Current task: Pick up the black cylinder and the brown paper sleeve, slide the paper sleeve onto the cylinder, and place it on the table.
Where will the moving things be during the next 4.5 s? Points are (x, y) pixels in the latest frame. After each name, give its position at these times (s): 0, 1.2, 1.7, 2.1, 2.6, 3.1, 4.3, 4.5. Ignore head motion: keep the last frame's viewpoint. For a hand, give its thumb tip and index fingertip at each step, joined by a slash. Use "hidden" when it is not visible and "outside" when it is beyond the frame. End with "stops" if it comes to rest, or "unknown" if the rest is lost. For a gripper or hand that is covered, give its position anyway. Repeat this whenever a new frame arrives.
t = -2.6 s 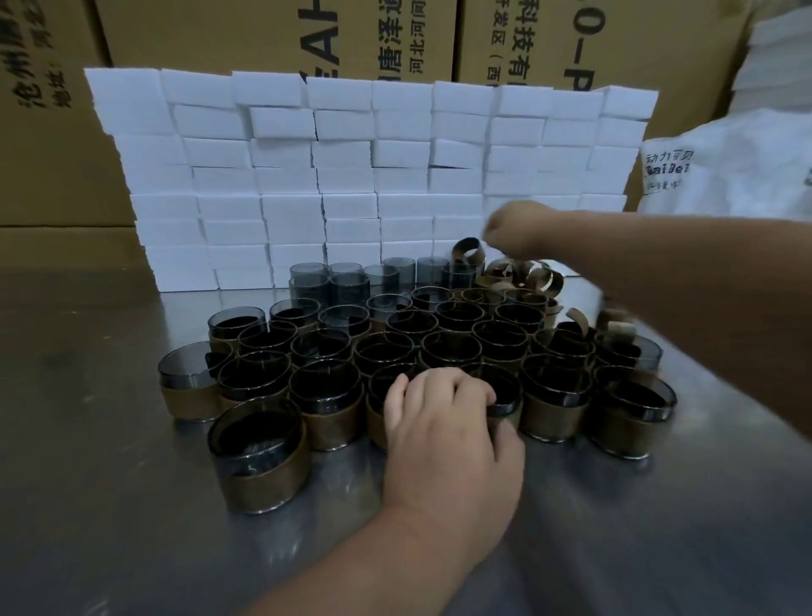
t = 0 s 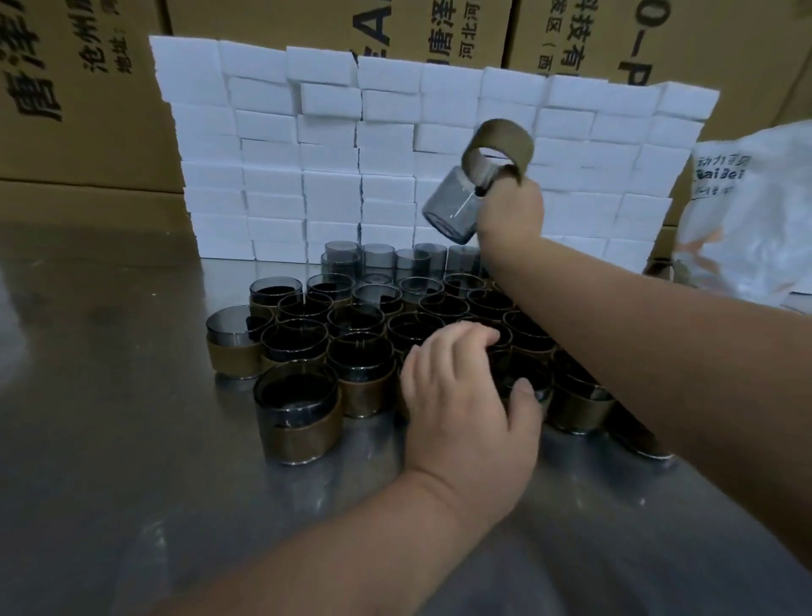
smoky black glass cylinder: hidden (489, 323) (515, 333) (543, 328) (534, 325) (543, 340) (542, 377) (546, 379)
brown paper sleeve: hidden (589, 348) (570, 366) (572, 363) (545, 352) (547, 336) (548, 401) (551, 403)

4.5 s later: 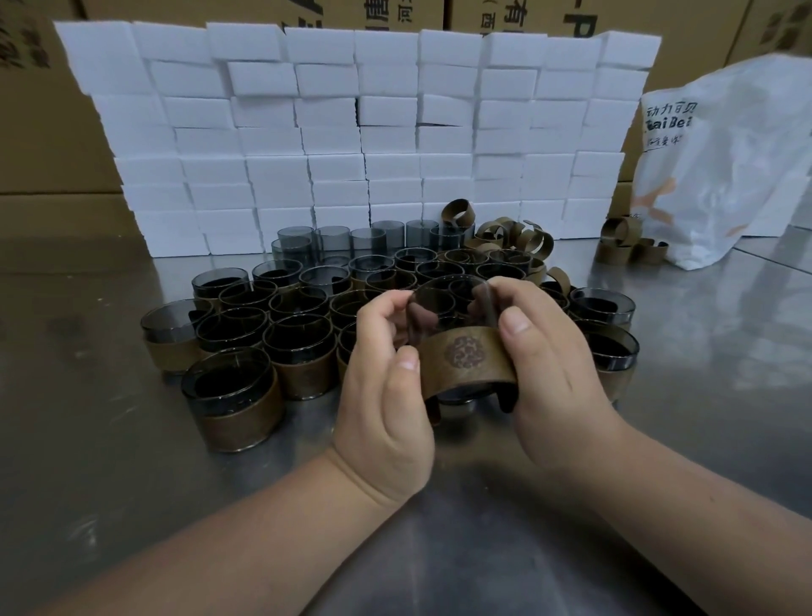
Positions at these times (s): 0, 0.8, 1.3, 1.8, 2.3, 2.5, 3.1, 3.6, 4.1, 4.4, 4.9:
smoky black glass cylinder: (458, 338) (463, 365) (461, 367) (478, 391) (475, 398) (473, 401) (471, 407) (470, 408) (486, 375) (487, 373) (471, 362)
brown paper sleeve: (464, 361) (463, 359) (460, 363) (484, 411) (478, 418) (475, 419) (471, 419) (470, 419) (486, 359) (487, 357) (462, 364)
left hand: (411, 341)/(427, 290) (413, 341)/(435, 331) (426, 336)/(457, 302) (471, 360)/(468, 351) (457, 346)/(461, 379) (458, 344)/(454, 386) (447, 339)/(445, 401) (444, 339)/(450, 394) (464, 339)/(476, 287) (487, 359)/(479, 293) (482, 370)/(470, 305)
right hand: (497, 304)/(455, 298) (495, 310)/(479, 342) (481, 319)/(462, 338) (488, 309)/(488, 372) (491, 306)/(485, 377) (484, 307)/(476, 374) (481, 311)/(485, 393) (476, 313)/(472, 383) (536, 271)/(495, 356) (528, 274)/(484, 350) (477, 342)/(472, 364)

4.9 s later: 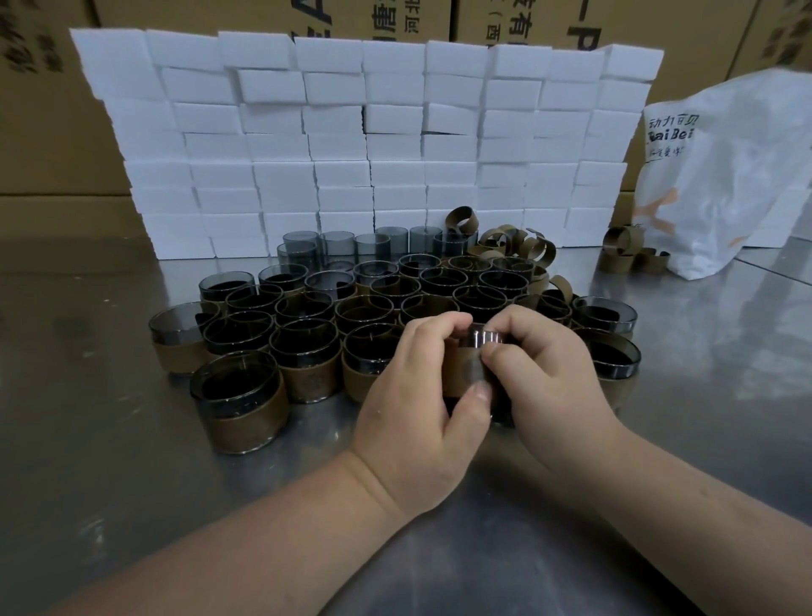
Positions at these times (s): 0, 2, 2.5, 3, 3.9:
smoky black glass cylinder: (297, 255) (297, 255) hidden hidden (578, 246)

